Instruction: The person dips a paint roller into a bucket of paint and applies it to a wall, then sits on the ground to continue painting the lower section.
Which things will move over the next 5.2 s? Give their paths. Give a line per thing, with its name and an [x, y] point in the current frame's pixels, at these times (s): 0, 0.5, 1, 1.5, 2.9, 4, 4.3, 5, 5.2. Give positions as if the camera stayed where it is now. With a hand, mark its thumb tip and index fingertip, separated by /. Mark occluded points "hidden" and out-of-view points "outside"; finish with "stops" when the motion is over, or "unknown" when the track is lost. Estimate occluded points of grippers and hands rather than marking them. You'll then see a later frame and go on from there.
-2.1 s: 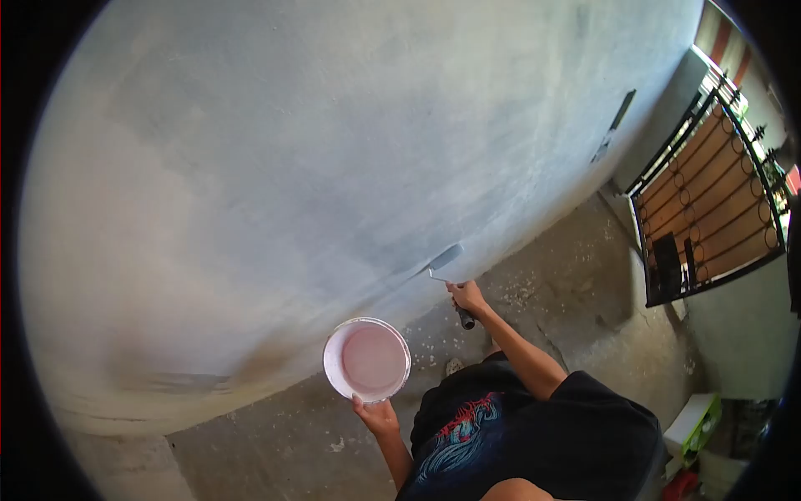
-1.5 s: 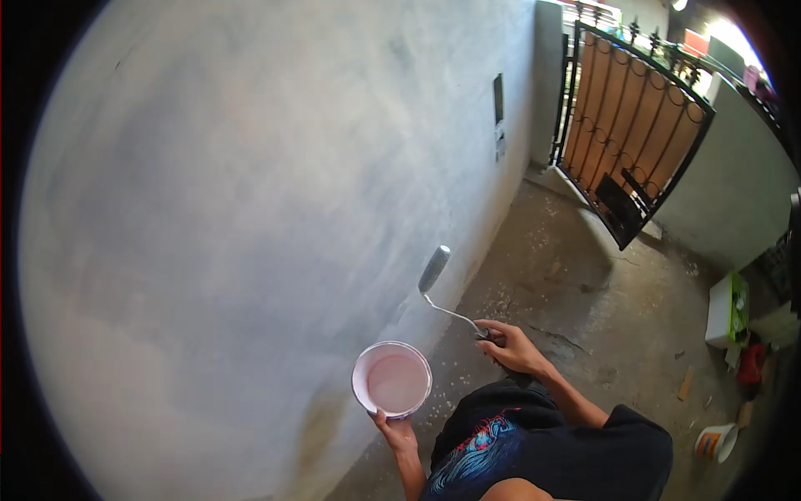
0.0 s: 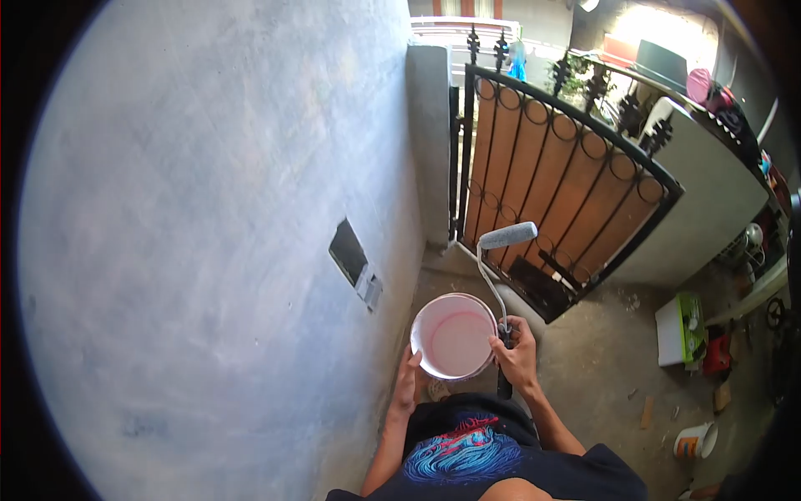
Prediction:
small paint bucket with colorful label: [454, 336] [447, 267] [454, 226] [472, 216] [655, 300] [686, 245] [679, 234] stops
paint roller with black handle: [493, 287] [472, 219] [513, 169] [499, 193] [661, 323] [700, 261] [699, 218] [675, 221] [675, 220]
left hand: [414, 352]/[423, 340] [420, 278]/[419, 288] [438, 239]/[439, 254] [460, 224]/[463, 241] [651, 296]/[644, 303] [680, 240]/[677, 248] [673, 231]/[671, 238] [676, 241]/[677, 247] [677, 239]/[678, 245]
right hand: [491, 338]/[501, 324] [479, 256]/[484, 251] [537, 200]/[535, 177] [548, 212]/[537, 198] [669, 333]/[668, 329] [712, 282]/[713, 276] [706, 238]/[706, 235] [679, 229]/[675, 232] [679, 228]/[677, 233]

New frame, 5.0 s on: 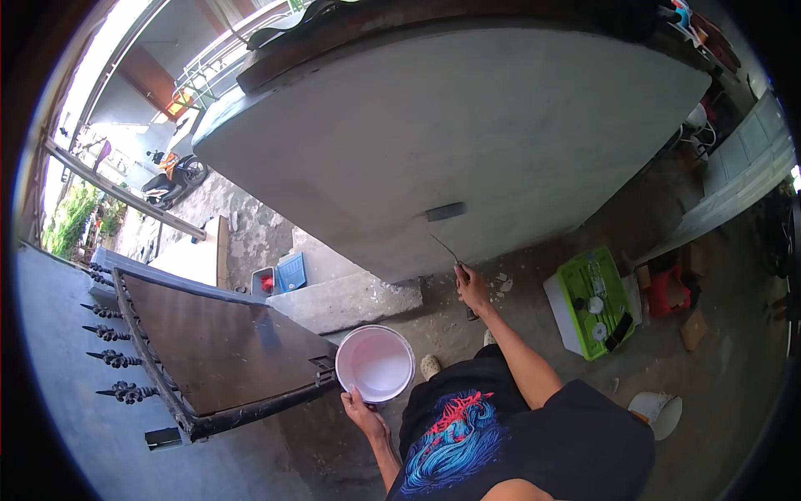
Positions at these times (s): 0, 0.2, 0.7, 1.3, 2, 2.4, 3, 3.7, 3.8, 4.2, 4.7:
small paint bucket with colorful label: [374, 363] [376, 359] [375, 360] [363, 364] [326, 329] [343, 337] [356, 340] [373, 331] [372, 323] [369, 309] [371, 326]
paint roller with black handle: [447, 248] [447, 247] [448, 243] [444, 238] [356, 379] [379, 372] [381, 370] [385, 357] [381, 355] [398, 300] [398, 185]
left hand: [350, 388]/[356, 397] [352, 386]/[358, 394] [349, 382]/[353, 392] [338, 386]/[340, 397] [305, 348]/[302, 361] [329, 357]/[322, 365] [345, 356]/[336, 364] [353, 340]/[346, 349] [348, 336]/[344, 347] [345, 326]/[345, 339] [348, 347]/[348, 359]
right hand: [455, 267]/[453, 268] [457, 263]/[455, 273] [455, 256]/[455, 266] [458, 266]/[455, 263] [419, 403]/[411, 382] [400, 385]/[401, 377] [398, 376]/[412, 387] [414, 373]/[421, 374] [422, 374]/[422, 367] [438, 341]/[436, 326] [419, 232]/[420, 218]

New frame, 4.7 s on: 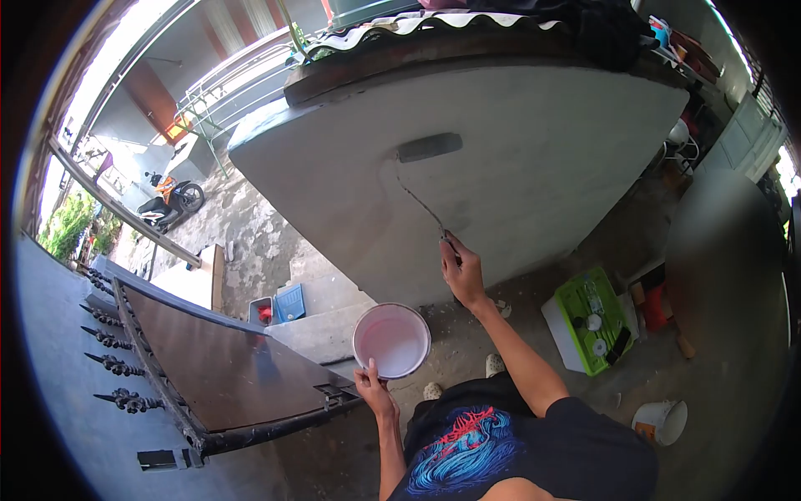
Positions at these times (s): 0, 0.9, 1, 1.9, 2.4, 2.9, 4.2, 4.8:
small paint bucket with colorful label: [392, 341] [397, 352] [398, 353] [391, 360] [387, 349] [387, 370] [380, 359] [357, 369]
paint roller with black handle: [422, 204] [421, 210] [422, 219] [425, 233] [433, 270] [430, 263] [435, 273] [414, 282]
left hand: [369, 362]/[369, 374] [376, 373]/[374, 384] [377, 374]/[374, 385] [372, 381]/[370, 394] [369, 372]/[367, 385] [371, 392]/[370, 405] [362, 379]/[359, 392] [341, 387]/[338, 399]
right hand: [442, 246]/[441, 234] [443, 251]/[441, 237] [443, 259]/[441, 248] [444, 267]/[437, 261] [444, 288]/[438, 291] [434, 275]/[436, 286] [432, 274]/[433, 281] [410, 282]/[408, 289]

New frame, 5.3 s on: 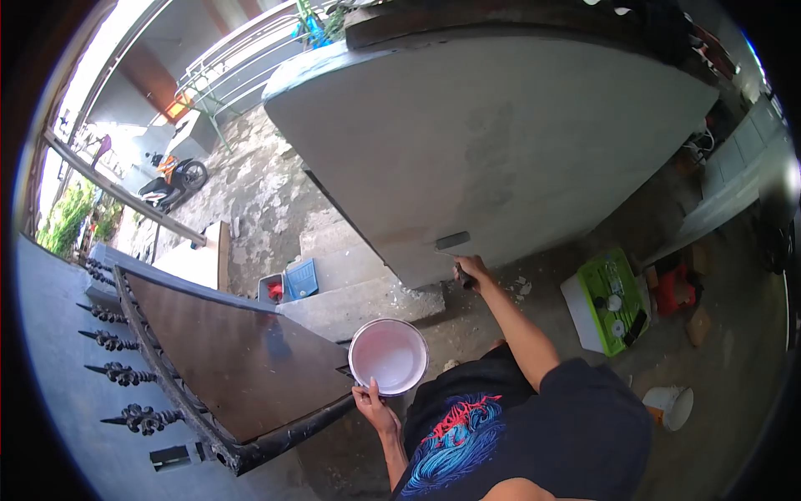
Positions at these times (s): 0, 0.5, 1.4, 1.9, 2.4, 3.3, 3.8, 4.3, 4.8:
small paint bucket with colorful label: [388, 357] [409, 347] [510, 313] [516, 328] [508, 332] [523, 327] [520, 331] [528, 313] [534, 308]
paint roller with black handle: [454, 257] [525, 225] [549, 220] [557, 215] [576, 209] [594, 202] [597, 201] [592, 204] [603, 206]
left hand: [371, 380]/[369, 393] [387, 368]/[382, 380] [494, 340]/[491, 354] [507, 358]/[503, 372] [499, 361]/[497, 373] [514, 355]/[511, 368] [512, 357]/[510, 369] [518, 341]/[514, 353] [523, 339]/[517, 351]
right hand: [454, 258]/[454, 263] [530, 235]/[529, 238] [549, 221]/[548, 223] [558, 217]/[559, 218] [578, 211]/[576, 215] [597, 205]/[594, 209] [600, 201]/[598, 205] [593, 205]/[592, 209] [605, 212]/[603, 215]

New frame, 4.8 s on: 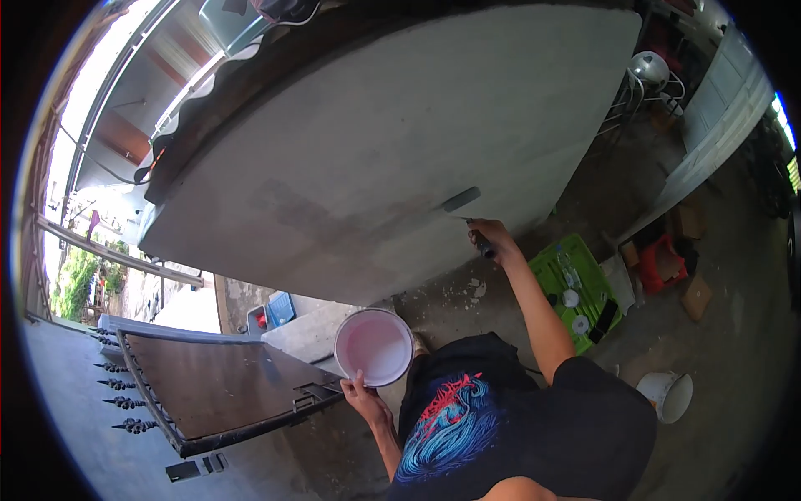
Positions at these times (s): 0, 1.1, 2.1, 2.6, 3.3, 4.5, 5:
small paint bucket with colorful label: [374, 347] [383, 344] [387, 334] [392, 328] [390, 338] [351, 342] [325, 341]
paint roller with black handle: [466, 219] [468, 202] [460, 178] [457, 182] [462, 218] [428, 235] [391, 308]
left hand: [358, 377]/[354, 388] [365, 369]/[361, 378] [368, 359]/[365, 369] [373, 354]/[368, 365] [372, 365]/[368, 376] [333, 364]/[330, 375] [311, 360]/[309, 374]
right hand: [470, 226]/[467, 230] [488, 222]/[480, 211] [487, 205]/[475, 204] [485, 212]/[473, 212] [484, 240]/[476, 241] [447, 256]/[442, 260] [435, 356]/[428, 328]

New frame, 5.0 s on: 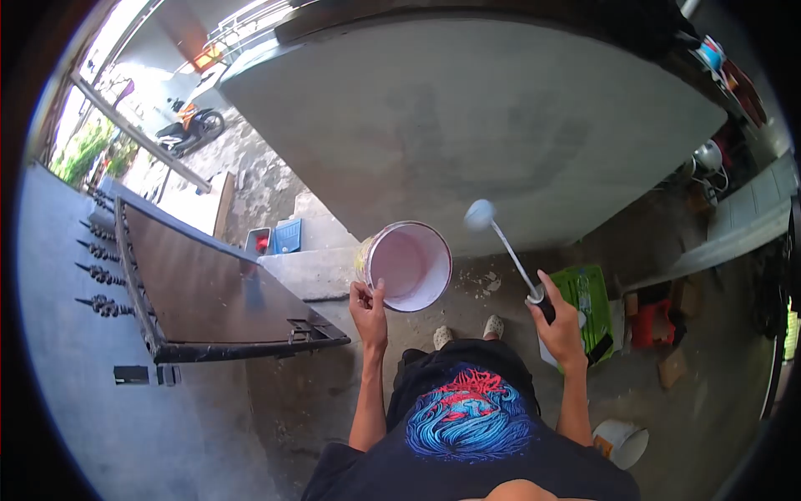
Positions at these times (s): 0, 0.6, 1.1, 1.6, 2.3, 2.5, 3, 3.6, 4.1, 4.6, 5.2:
small paint bucket with colorful label: [405, 266] [409, 293] [418, 303] [419, 308] [415, 295] [420, 294] [431, 275] [432, 257] [413, 267] [401, 286] [402, 290]
paint roller with black handle: [508, 248] [448, 300] [457, 319] [457, 312] [460, 286] [469, 284] [483, 274] [492, 244] [538, 139] [512, 185] [527, 152]
left hand: [380, 282]/[370, 297] [389, 305]/[382, 317] [414, 314]/[400, 326] [407, 311]/[395, 323] [391, 305]/[383, 311] [393, 306]/[385, 311] [403, 288]/[395, 293] [403, 272]/[395, 280] [389, 286]/[383, 295] [378, 304]/[374, 311] [379, 309]/[375, 316]
right hand: [535, 305]/[539, 276] [483, 333]/[477, 314] [487, 346]/[478, 328] [487, 341]/[482, 323] [496, 330]/[498, 314] [502, 330]/[505, 316] [504, 325]/[506, 310] [493, 305]/[502, 292] [522, 184]/[516, 181] [500, 220]/[496, 219] [514, 192]/[507, 193]

